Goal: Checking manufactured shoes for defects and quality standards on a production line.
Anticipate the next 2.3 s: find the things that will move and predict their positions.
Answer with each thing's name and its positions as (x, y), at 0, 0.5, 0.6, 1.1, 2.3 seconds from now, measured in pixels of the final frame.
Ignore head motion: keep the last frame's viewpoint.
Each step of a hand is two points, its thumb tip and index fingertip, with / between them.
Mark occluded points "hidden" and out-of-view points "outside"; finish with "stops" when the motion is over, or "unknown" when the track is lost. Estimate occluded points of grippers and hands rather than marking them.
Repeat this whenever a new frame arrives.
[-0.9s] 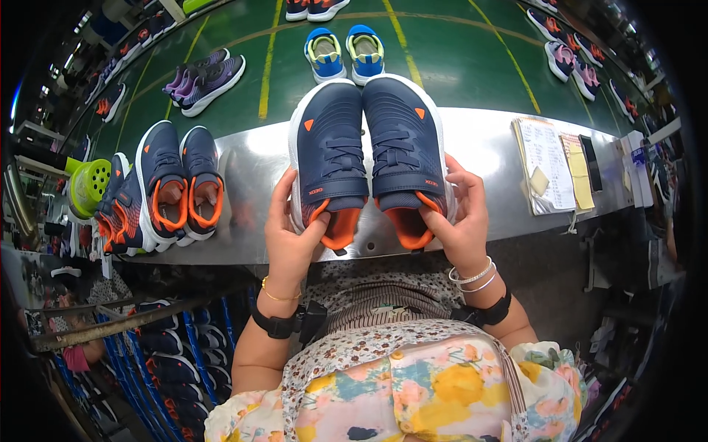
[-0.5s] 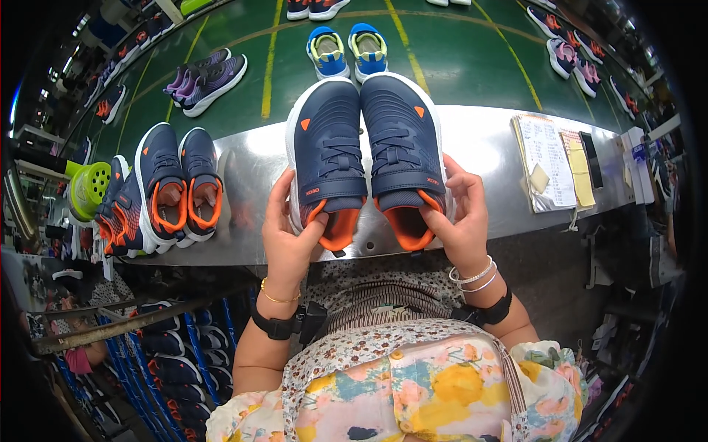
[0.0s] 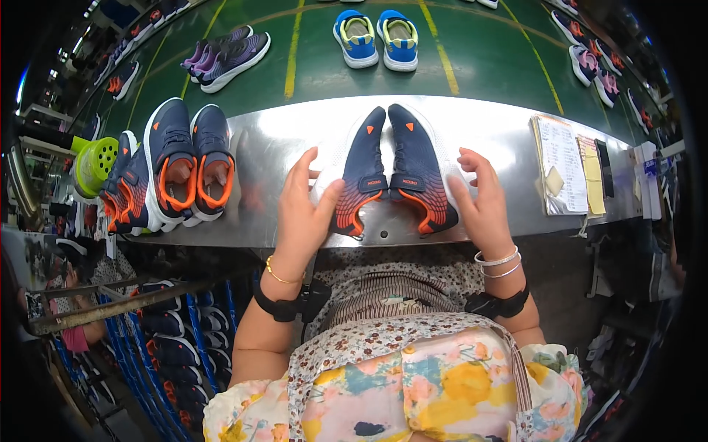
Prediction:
navy and orange sneaker: (354, 177) (354, 174) (355, 175) (356, 174) (361, 154)
navy and orange sneaker: (420, 171) (422, 172) (420, 171) (426, 169) (431, 155)
left hand: (343, 186)/(319, 154) (326, 162)/(332, 154) (327, 163)/(335, 153) (325, 165)/(336, 153) (334, 148)/(370, 138)
right hand: (450, 180)/(459, 161) (454, 159)/(444, 146) (451, 163)/(443, 146) (459, 167)/(447, 149) (453, 153)/(418, 145)

